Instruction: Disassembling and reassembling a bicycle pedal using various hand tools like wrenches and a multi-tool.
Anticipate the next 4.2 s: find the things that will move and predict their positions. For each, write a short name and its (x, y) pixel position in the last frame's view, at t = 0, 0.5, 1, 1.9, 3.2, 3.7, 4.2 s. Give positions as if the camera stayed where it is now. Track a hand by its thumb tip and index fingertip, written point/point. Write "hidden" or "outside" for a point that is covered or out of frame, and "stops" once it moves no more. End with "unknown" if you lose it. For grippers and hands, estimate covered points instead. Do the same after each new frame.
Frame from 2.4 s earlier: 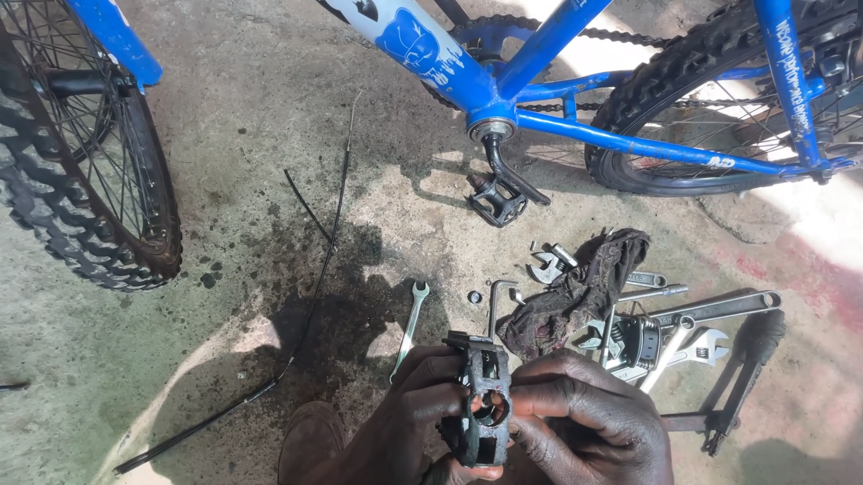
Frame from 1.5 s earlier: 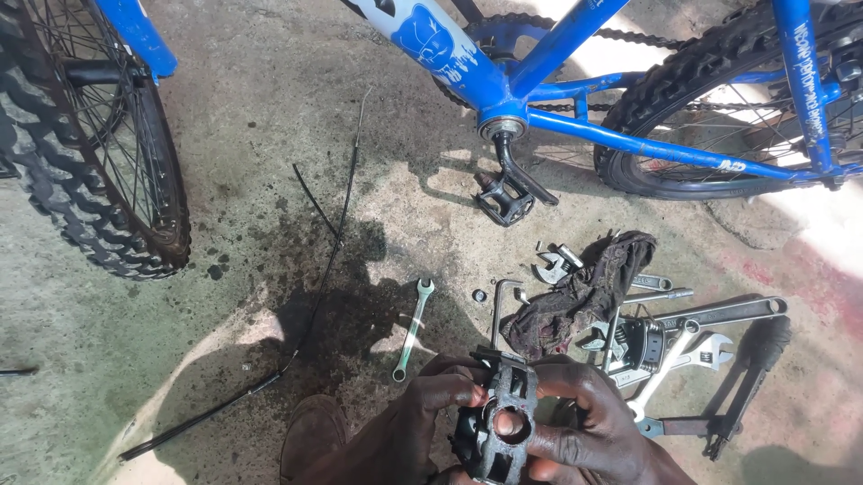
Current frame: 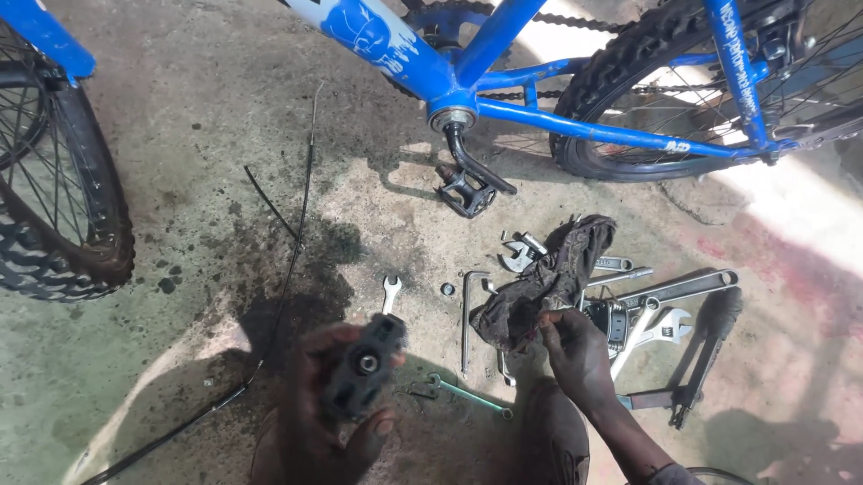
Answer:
black bicycle pedal with orange reflector: (364, 366) (303, 381) (309, 381) (399, 401) (404, 406) stops
black and silver folding multi-tool: (608, 323) (608, 323) (603, 320) (504, 432) (472, 454) (492, 449) (476, 449)
left hand: (386, 408)/(360, 339) (334, 394)/(320, 363) (342, 394)/(332, 363) (397, 416)/(382, 366) (399, 417)/(390, 372) stops
right hand: (542, 325)/(541, 327) (508, 347)/(518, 332) (591, 322)/(626, 316) (539, 436)/(523, 408) (514, 456)/(487, 430) (532, 454)/(498, 419) (510, 450)/(492, 426)

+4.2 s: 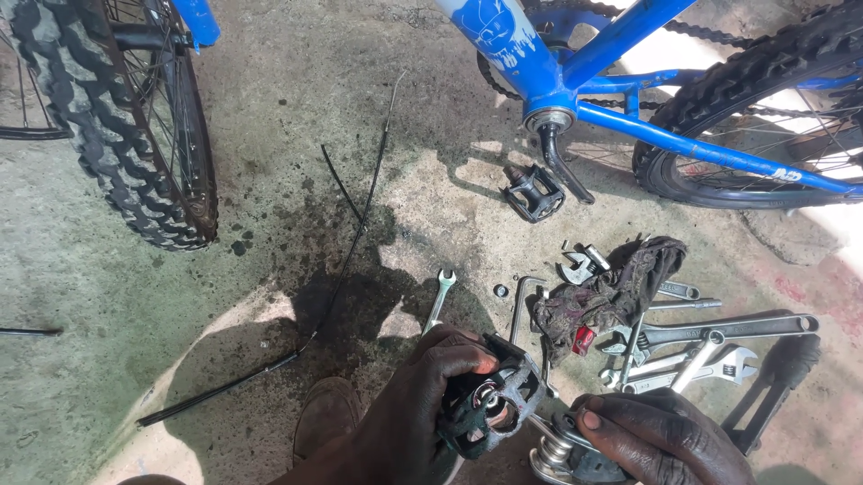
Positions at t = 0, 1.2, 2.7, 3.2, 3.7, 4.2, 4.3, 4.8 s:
black bicycle pedal with orange reflector: (494, 400) (492, 401) (481, 390) (490, 378) (506, 376) (490, 363) (479, 355) (483, 350)
black and silver folding multi-tool: (574, 453) (563, 451) (602, 438) (715, 356) (706, 383) stops
left hand: (484, 411)/(485, 363) (483, 416)/(483, 363) (473, 405)/(461, 350) (482, 396)/(469, 375) (480, 417)/(482, 397) (481, 399)/(473, 377) (481, 388)/(459, 365) (479, 374)/(451, 342)
right hand: (591, 461)/(577, 433) (577, 455)/(564, 426) (598, 465)/(618, 404) (690, 358)/(706, 366) (556, 391)/(554, 361) (511, 410)/(511, 385) (508, 411)/(516, 389) (528, 399)/(515, 393)

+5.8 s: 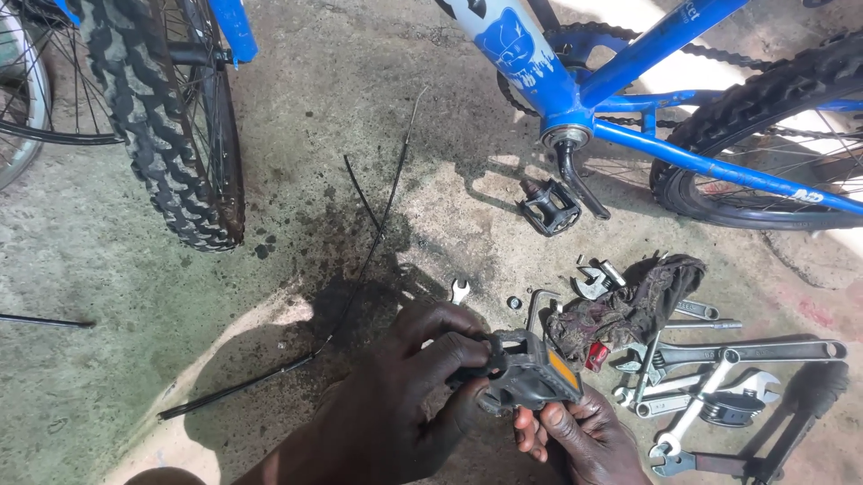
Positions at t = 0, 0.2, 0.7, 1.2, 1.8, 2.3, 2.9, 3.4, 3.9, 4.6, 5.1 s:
black bicycle pedal with orange reflector: (523, 373) (524, 374) (510, 375) (509, 378) (505, 378) (509, 388) (519, 390) stops
left hand: (482, 388)/(485, 372) (478, 387)/(482, 369) (467, 386)/(481, 346) (464, 391)/(470, 364) (462, 384)/(462, 374) (468, 383)/(467, 378) (470, 391)/(464, 385) (469, 393)/(462, 386) (472, 400)/(467, 388) (466, 401)/(458, 387) (464, 399)/(458, 388)
right hand: (550, 407)/(533, 403) (550, 406)/(532, 404) (549, 407)/(534, 404) (547, 408)/(533, 407) (558, 416)/(545, 409) (580, 421)/(561, 415) (587, 427)/(585, 420) (601, 420)/(588, 410) (596, 404)/(582, 447) (597, 416)/(569, 407) (595, 420)/(575, 426)

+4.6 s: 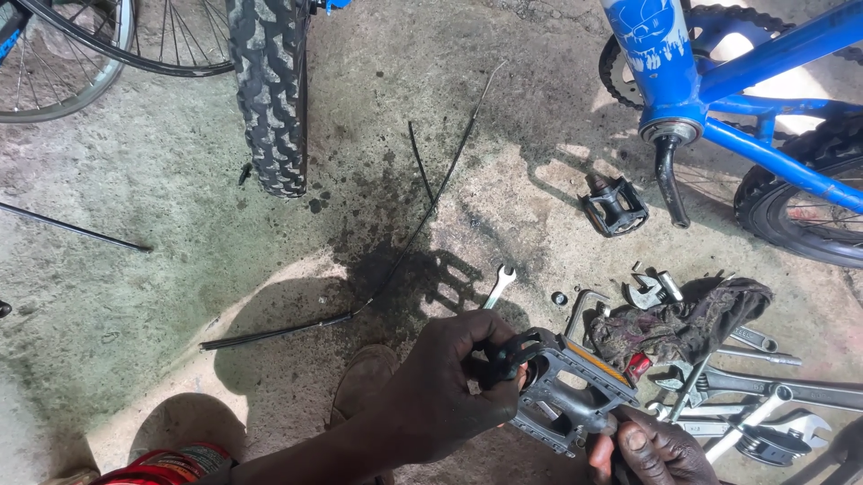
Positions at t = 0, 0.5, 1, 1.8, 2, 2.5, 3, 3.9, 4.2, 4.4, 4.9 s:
black bicycle pedal with orange reflector: (566, 393) (567, 394) (562, 393) (566, 397) (565, 395) (563, 390) (530, 402) (541, 369) (537, 367) (540, 376) (513, 369)
black and silver folding multi-tool: (773, 446) (773, 446) (773, 446) (773, 446) (773, 446) (773, 446) (773, 446) (773, 446) (773, 446) (773, 446) (795, 461)
left hand: (514, 393)/(509, 377) (513, 390)/(510, 377) (510, 384)/(508, 377) (515, 386)/(507, 381) (513, 387)/(503, 379) (517, 393)/(512, 374) (483, 411)/(517, 365) (566, 401)/(572, 382) (566, 399)/(574, 380) (560, 416)/(573, 375) (516, 405)/(523, 362)
right hand: (633, 434)/(604, 420) (633, 438)/(609, 440) (630, 443)/(600, 457) (630, 440)/(602, 468) (636, 451)/(622, 418) (614, 443)/(601, 423) (575, 442)/(557, 440) (568, 430)/(538, 448) (566, 431)/(537, 446) (568, 435)/(550, 441) (788, 470)/(838, 438)

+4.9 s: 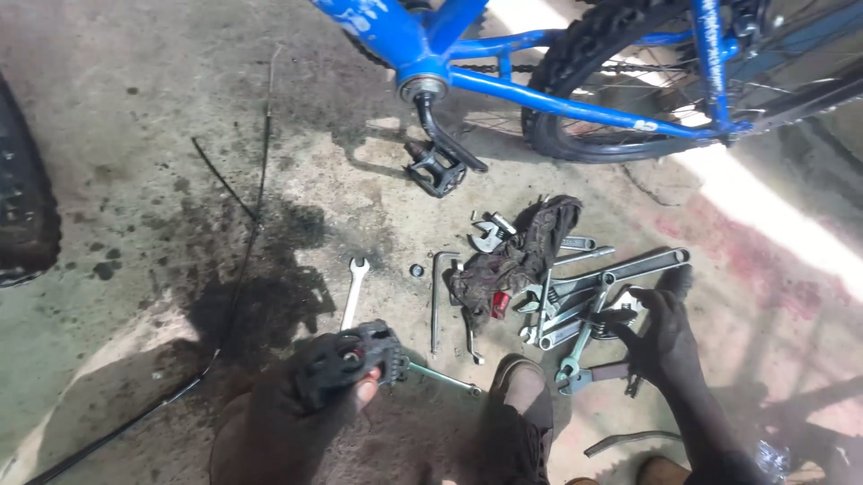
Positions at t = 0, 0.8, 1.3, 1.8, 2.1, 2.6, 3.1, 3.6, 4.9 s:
black bicycle pedal with orange reflector: (351, 361) (363, 366) (369, 400) (387, 396) (385, 400) (388, 400) (382, 400) (376, 397) (377, 409)
black and silver folding multi-tool: (614, 321) (556, 373) (478, 430) (464, 435) (467, 434) (466, 440) (463, 433) (474, 436) (470, 471)
left hand: (362, 395)/(361, 348) (371, 415)/(375, 342) (391, 478)/(389, 369) (420, 478)/(383, 386) (414, 481)/(388, 379) (417, 473)/(395, 384) (411, 474)/(396, 372) (392, 472)/(362, 361) outside/(361, 375)
right hand: (611, 330)/(632, 291) (539, 400)/(531, 359) (440, 466)/(459, 418) (441, 456)/(453, 412) (438, 470)/(449, 415) (436, 464)/(451, 410) (432, 473)/(440, 419) (434, 471)/(452, 417) (446, 477)/(420, 423)

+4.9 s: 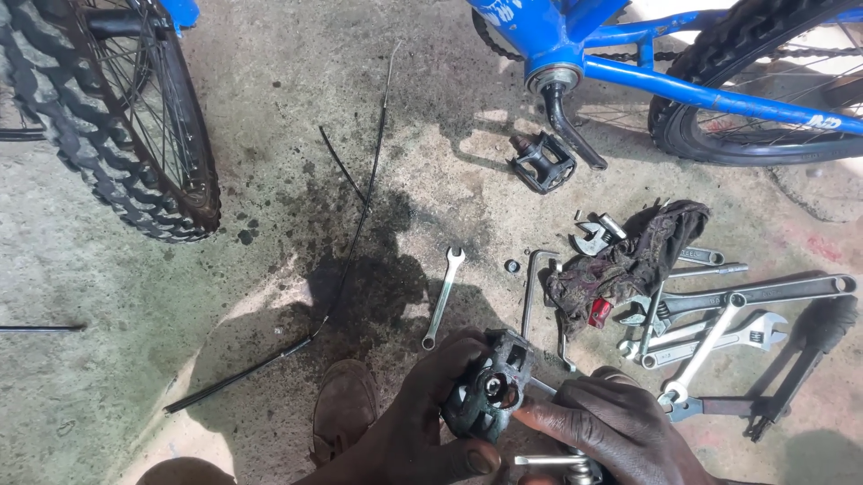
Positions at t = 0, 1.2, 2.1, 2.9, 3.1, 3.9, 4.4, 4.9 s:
black bicycle pedal with orange reflector: (489, 387) (489, 361) (496, 361) (494, 361) (489, 357) (501, 354) (486, 349) (487, 339)
black and silver folding multi-tool: (573, 470) (573, 433) (555, 421) (561, 413) (569, 413) (553, 413) (582, 383) (560, 405)
left hand: (486, 466)/(476, 351) (476, 366)/(490, 370) (481, 367)/(495, 368) (480, 362)/(509, 342) (473, 359)/(502, 338) (472, 357)/(490, 347) (485, 358)/(501, 343) (477, 351)/(495, 338)
right hand: (541, 471)/(520, 411) (549, 465)/(540, 396) (537, 454)/(529, 385) (545, 445)/(528, 389) (562, 444)/(540, 388) (502, 410)/(536, 396) (528, 394)/(559, 369) (543, 440)/(527, 370)

